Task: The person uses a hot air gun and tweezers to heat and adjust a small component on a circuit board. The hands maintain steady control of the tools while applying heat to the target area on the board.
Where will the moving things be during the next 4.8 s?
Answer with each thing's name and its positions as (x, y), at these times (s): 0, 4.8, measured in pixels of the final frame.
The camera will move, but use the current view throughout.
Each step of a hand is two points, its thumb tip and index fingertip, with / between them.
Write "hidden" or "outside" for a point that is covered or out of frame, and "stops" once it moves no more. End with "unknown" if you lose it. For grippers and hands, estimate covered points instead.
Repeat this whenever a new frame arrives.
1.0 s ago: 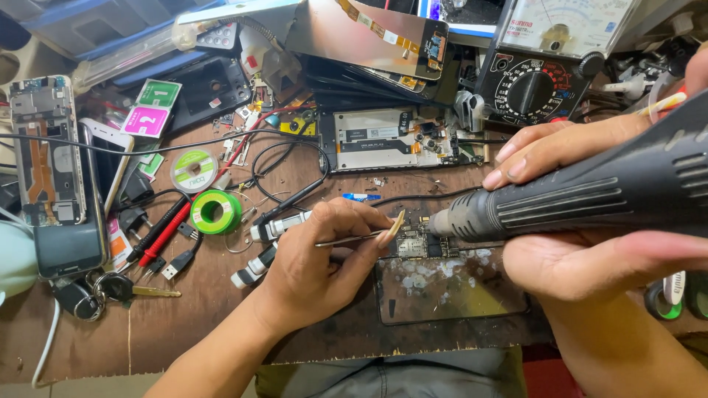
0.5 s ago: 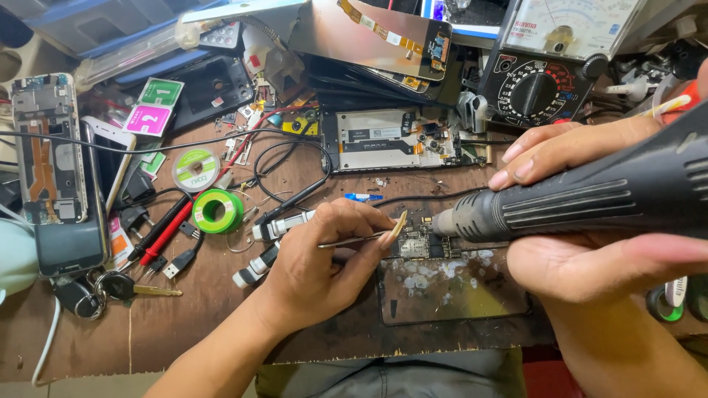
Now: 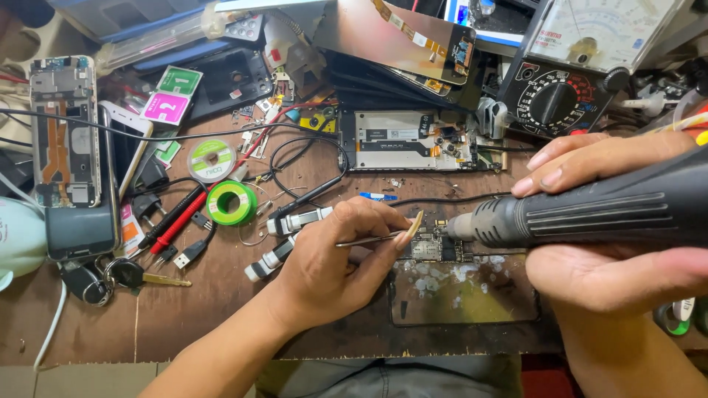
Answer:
black hot air gun: (603, 213) (620, 205)
thin metal tweezers: (375, 239) (346, 233)
left hand: (400, 241)/(380, 231) (382, 229)/(356, 225)

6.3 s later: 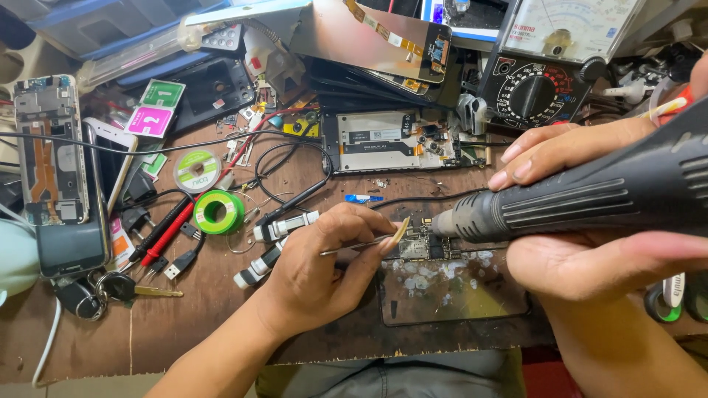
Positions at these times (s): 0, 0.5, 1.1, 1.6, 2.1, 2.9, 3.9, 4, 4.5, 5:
black hot air gun: (586, 195) (585, 194) (587, 195) (588, 198) (622, 214) (615, 202) (610, 180) (613, 179) (641, 173) (632, 171)
thin metal tweezers: (361, 244) (362, 243) (361, 242) (348, 243) (350, 240) (361, 242) (375, 238) (374, 237) (369, 239) (375, 239)
left hand: (386, 246)/(365, 236) (384, 243)/(364, 233) (385, 244)/(364, 232) (376, 242)/(359, 235) (371, 240)/(359, 235) (385, 244)/(369, 238) (399, 240)/(380, 232) (399, 239)/(381, 232) (399, 236)/(381, 229) (399, 242)/(384, 235)
right hand: (689, 263)/(538, 176) (684, 262)/(537, 171) (684, 258)/(542, 168) (693, 259)/(550, 168) outside/(629, 190) outside/(557, 173) outside/(634, 101) outside/(651, 98) outside/(698, 51) outside

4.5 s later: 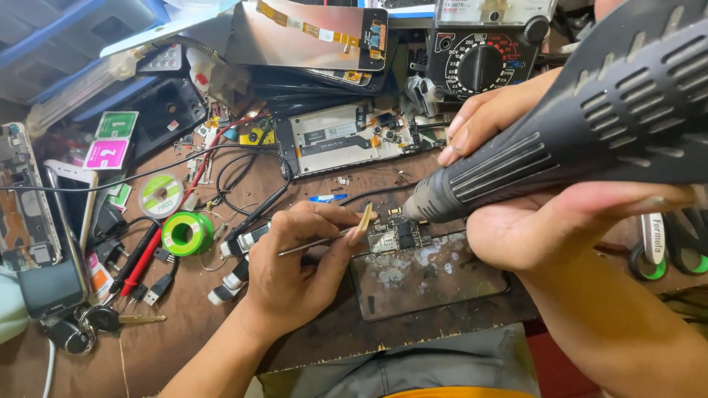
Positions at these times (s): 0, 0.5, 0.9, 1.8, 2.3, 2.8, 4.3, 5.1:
black hot air gun: (559, 142) (549, 141) (547, 142) (544, 142) (545, 140) (550, 138) (549, 139) (557, 139)
right hand: (642, 213)/outside (631, 205)/outside (631, 205)/outside (629, 207)/outside (629, 202)/outside (626, 201)/outside (623, 206)/(616, 2) (627, 196)/outside

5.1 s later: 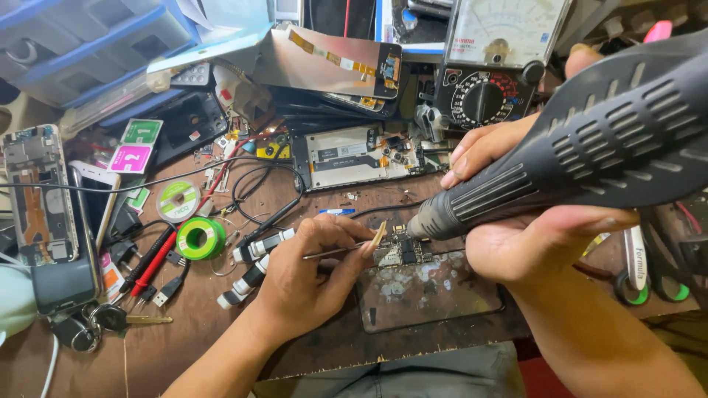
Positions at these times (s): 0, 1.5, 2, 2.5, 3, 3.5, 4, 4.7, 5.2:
black hot air gun: (550, 169) (571, 160) (549, 176) (549, 178) (549, 174) stops
right hand: (606, 218)/(584, 55) (604, 226)/(571, 69) (607, 227)/(574, 59) (607, 235)/(531, 65) (602, 223)/(582, 54) (619, 232)/(616, 55) (610, 235)/(512, 97) (620, 234)/(577, 61) (620, 236)/(564, 63)

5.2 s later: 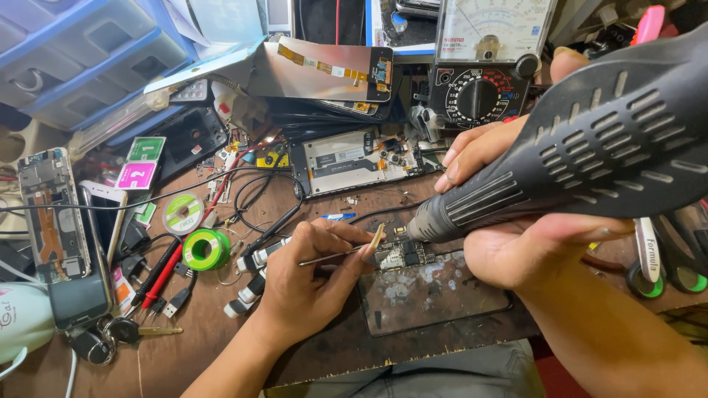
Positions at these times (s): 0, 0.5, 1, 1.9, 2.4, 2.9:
right hand: (607, 233)/(548, 58) (602, 232)/(465, 141) (605, 239)/(480, 111) (597, 232)/(529, 90) (606, 237)/(633, 63) (595, 238)/(538, 60)

